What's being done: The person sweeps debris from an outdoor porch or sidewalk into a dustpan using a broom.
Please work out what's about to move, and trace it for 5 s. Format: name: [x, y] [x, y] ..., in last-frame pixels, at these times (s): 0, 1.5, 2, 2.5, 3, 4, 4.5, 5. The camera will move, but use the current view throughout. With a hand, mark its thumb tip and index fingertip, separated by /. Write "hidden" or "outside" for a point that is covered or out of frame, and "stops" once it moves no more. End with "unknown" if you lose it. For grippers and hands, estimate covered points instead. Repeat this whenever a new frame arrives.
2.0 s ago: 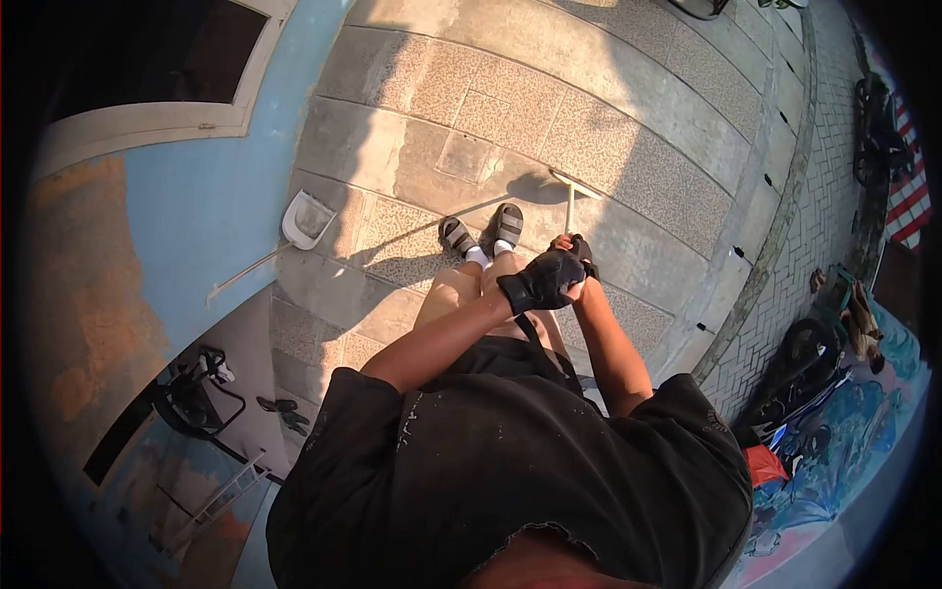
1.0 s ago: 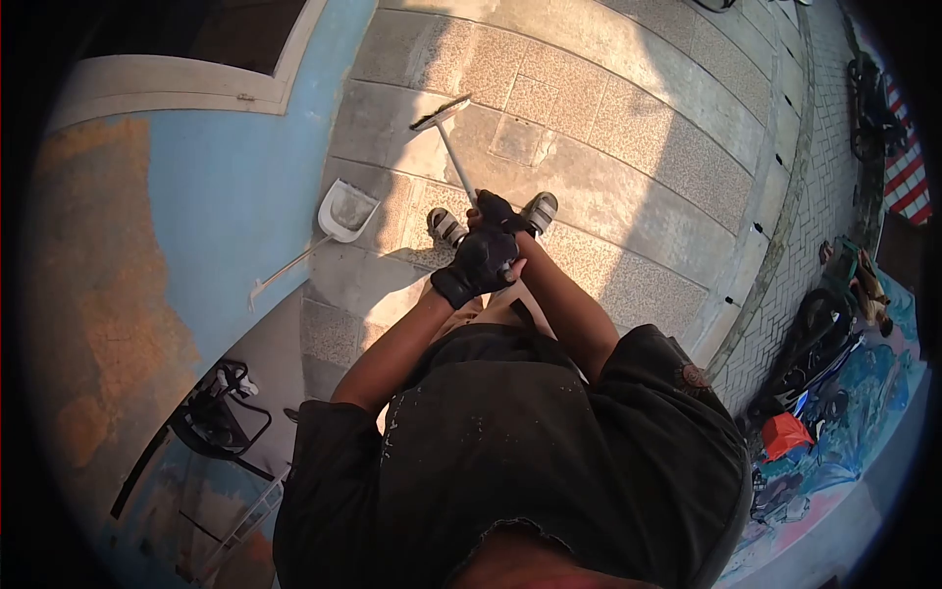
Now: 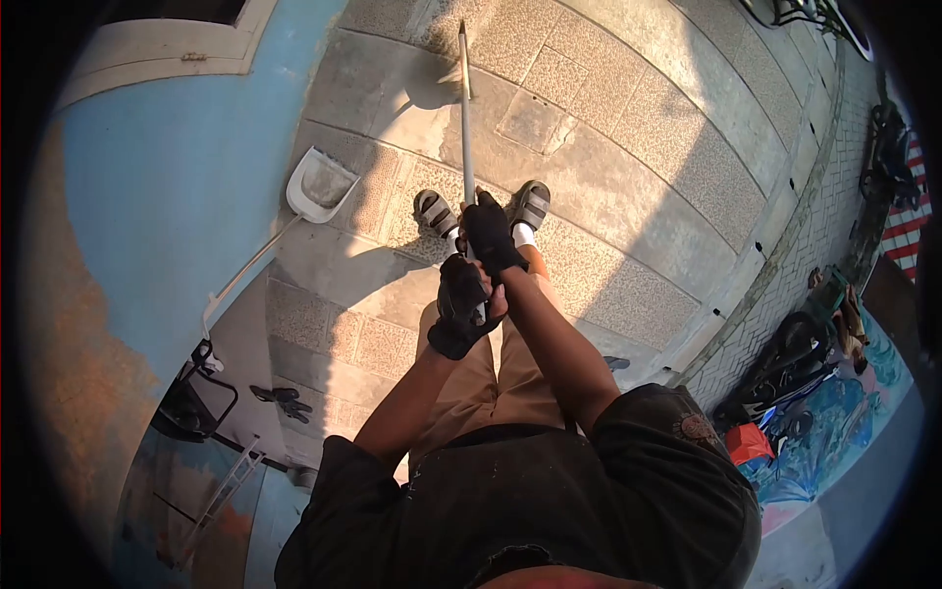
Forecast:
white-handled broom with dark bristles: [467, 147] [352, 178] [269, 163] [458, 155] [383, 87] [332, 97] [384, 92] [385, 110]
left hand: [499, 285]/[489, 288] [299, 222]/[305, 230] [251, 234]/[256, 241] [431, 218]/[416, 214] [331, 148]/[338, 156] [297, 156]/[305, 165] [339, 131]/[345, 142] [338, 139]/[338, 155]
right hand: [464, 206]/[471, 191] [357, 184]/[357, 190] [295, 168]/[292, 173] [496, 161]/[487, 172] [409, 103]/[406, 109] [368, 105]/[368, 113] [404, 106]/[399, 113] [416, 117]/[414, 123]

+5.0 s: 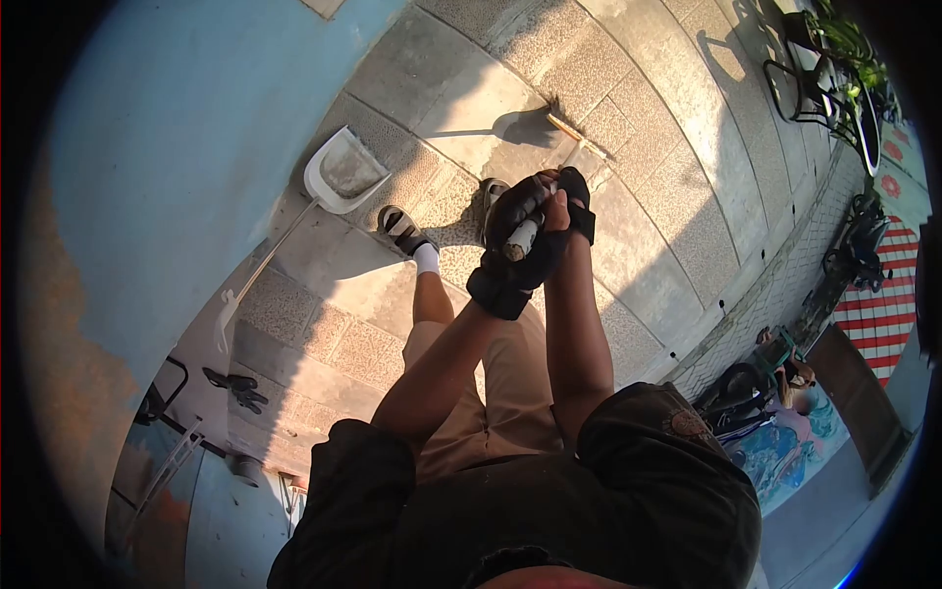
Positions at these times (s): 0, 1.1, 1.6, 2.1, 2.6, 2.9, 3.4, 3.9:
white-handled broom with dark bristles: [565, 161] [542, 112] [474, 67] [485, 89] [420, 99] [446, 151] [473, 83] [405, 159]
left hand: [562, 194]/[553, 210] [513, 120]/[509, 138] [463, 97]/[458, 118] [425, 91]/[429, 116] [423, 155]/[423, 176] [517, 266]/[507, 274] [461, 128]/[458, 134] [448, 243]/[439, 246]
right hand: [555, 164]/[553, 170] [508, 121]/[496, 125] [446, 84]/[434, 88] [440, 100]/[435, 110] [417, 112]/[414, 117] [462, 172]/[455, 183] [460, 96]/[456, 96] [409, 188]/[412, 182]

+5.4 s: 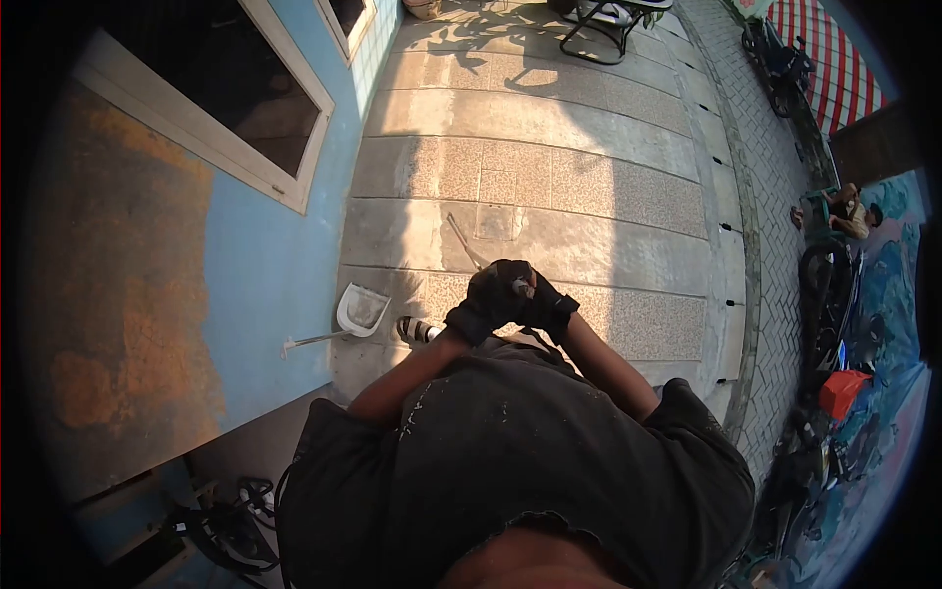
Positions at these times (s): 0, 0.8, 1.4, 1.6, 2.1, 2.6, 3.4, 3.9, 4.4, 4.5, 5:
white-handled broom with dark bristles: [477, 261] [599, 218] [649, 155] [666, 151] [680, 123] [700, 118] [665, 113] [681, 117] [644, 107] [628, 104] [667, 99]
left hand: [531, 283]/[530, 282] [639, 265]/[634, 254] [693, 200]/[681, 194] [708, 179]/[698, 174] [704, 140]/[704, 136] [731, 126]/[723, 123] [672, 112]/[672, 116] [694, 122]/[691, 120] [648, 105]/[646, 106] [636, 108]/[633, 107] [696, 110]/[693, 106]
right hand: [512, 271]/[501, 278] [601, 245]/[589, 243] [647, 181]/[637, 183] [657, 174]/[653, 177] [674, 145]/[671, 147] [692, 141]/[695, 143] [653, 126]/[654, 127] [679, 131]/[679, 132] [635, 123]/[635, 125] [618, 118]/[619, 119] [669, 114]/[670, 113]

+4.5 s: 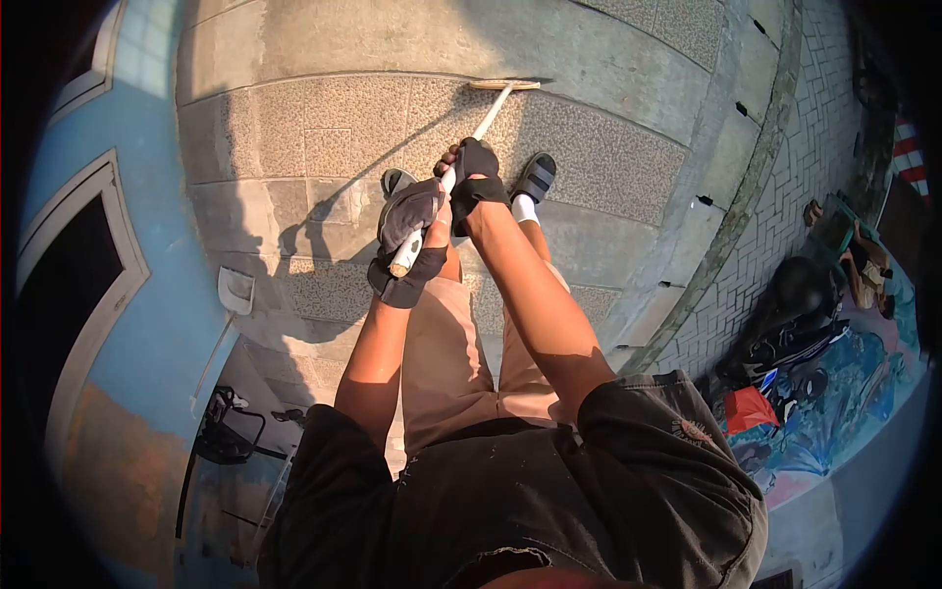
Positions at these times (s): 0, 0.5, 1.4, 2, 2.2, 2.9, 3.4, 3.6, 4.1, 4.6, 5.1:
white-handled broom with dark bristles: [484, 127] [592, 174] [562, 138] [537, 152] [392, 125] [418, 114] [200, 88] [222, 58] [188, 65] [106, 128] [151, 80]
left hand: [450, 216]/[450, 201] [609, 332]/[609, 323] [637, 271]/[631, 268] [512, 191]/[519, 206] [367, 194]/[383, 202] [392, 152]/[391, 151] [213, 116]/[203, 131] [237, 116]/[216, 128] [165, 116]/[156, 115] [102, 154]/[93, 161] [125, 111]/[121, 116]
right hand: [461, 140]/[461, 145] [591, 192]/[587, 204] [540, 148]/[536, 157] [534, 161]/[535, 171] [401, 130]/[399, 150] [436, 132]/[439, 142] [229, 104]/[232, 111] [258, 73]/[253, 82] [213, 70]/[213, 78] [132, 121]/[134, 127] [186, 77]/[179, 87]

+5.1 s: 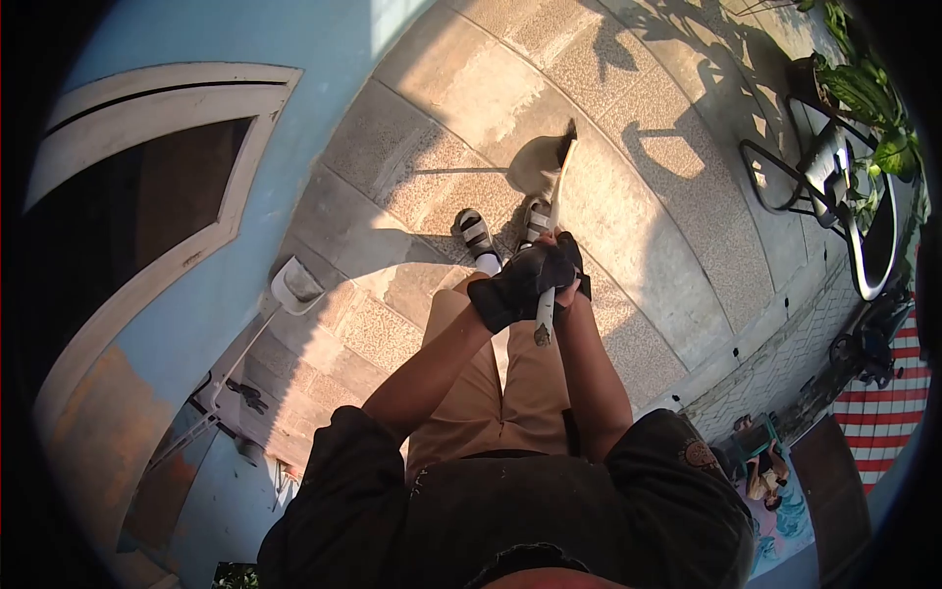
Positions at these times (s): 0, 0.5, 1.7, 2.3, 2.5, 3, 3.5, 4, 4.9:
white-handled broom with dark bristles: [555, 209] [510, 144] [355, 101] [372, 144] [366, 127] [288, 214] [412, 210] [490, 227] [449, 187]
left hand: [575, 286]/[567, 285] [483, 172]/[484, 171] [334, 146]/[334, 160] [359, 221]/[342, 226] [349, 178]/[341, 188] [309, 258]/[300, 267] [399, 360]/[384, 354] [421, 275]/[422, 273] [347, 213]/[347, 231]
right hand: [560, 228]/[556, 239] [498, 163]/[485, 168] [357, 134]/[359, 136] [395, 166]/[387, 177] [378, 146]/[379, 153] [297, 237]/[298, 232] [423, 260]/[413, 251] [507, 234]/[504, 238] [454, 194]/[448, 198]

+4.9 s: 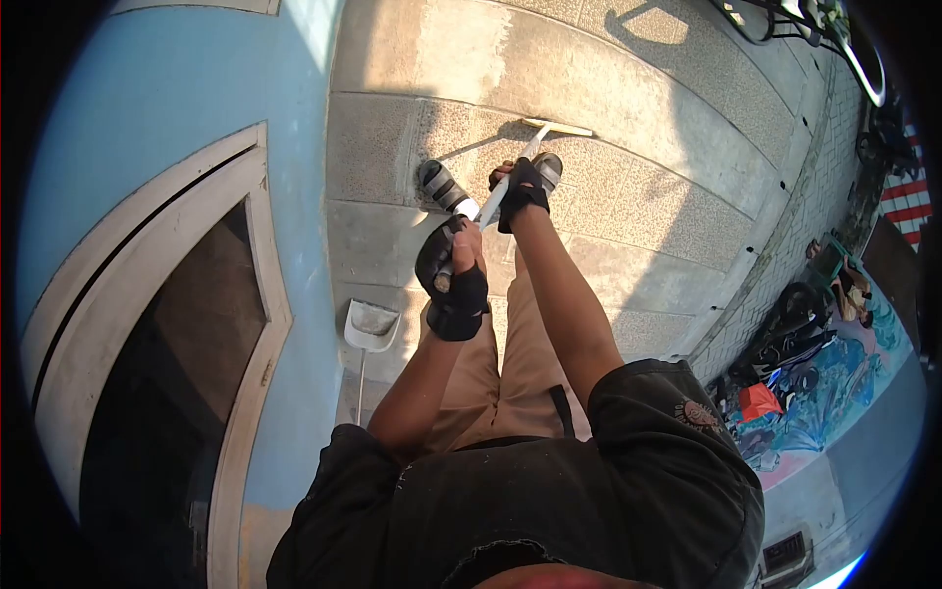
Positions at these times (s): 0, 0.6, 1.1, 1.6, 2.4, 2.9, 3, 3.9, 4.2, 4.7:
white-handled broom with dark bristles: [528, 153] [340, 157] [308, 145] [413, 159] [383, 217] [361, 148] [353, 171] [455, 331] [444, 354] [421, 318]
left hand: [462, 238]/[470, 257] [311, 343]/[329, 355] [328, 284]/[335, 289] [414, 257]/[401, 269] [509, 329]/[489, 340] [366, 221]/[377, 236] [347, 253]/[363, 263] [487, 362]/[482, 370] [469, 378]/[464, 386] [430, 374]/[429, 378]
right hand: [514, 158]/[510, 164] [349, 169]/[347, 177] [328, 147]/[329, 159] [425, 163]/[424, 172] [409, 228]/[408, 214] [372, 159]/[370, 160] [358, 189]/[357, 187] [445, 536]/[430, 535] outside [419, 303]/[421, 297]

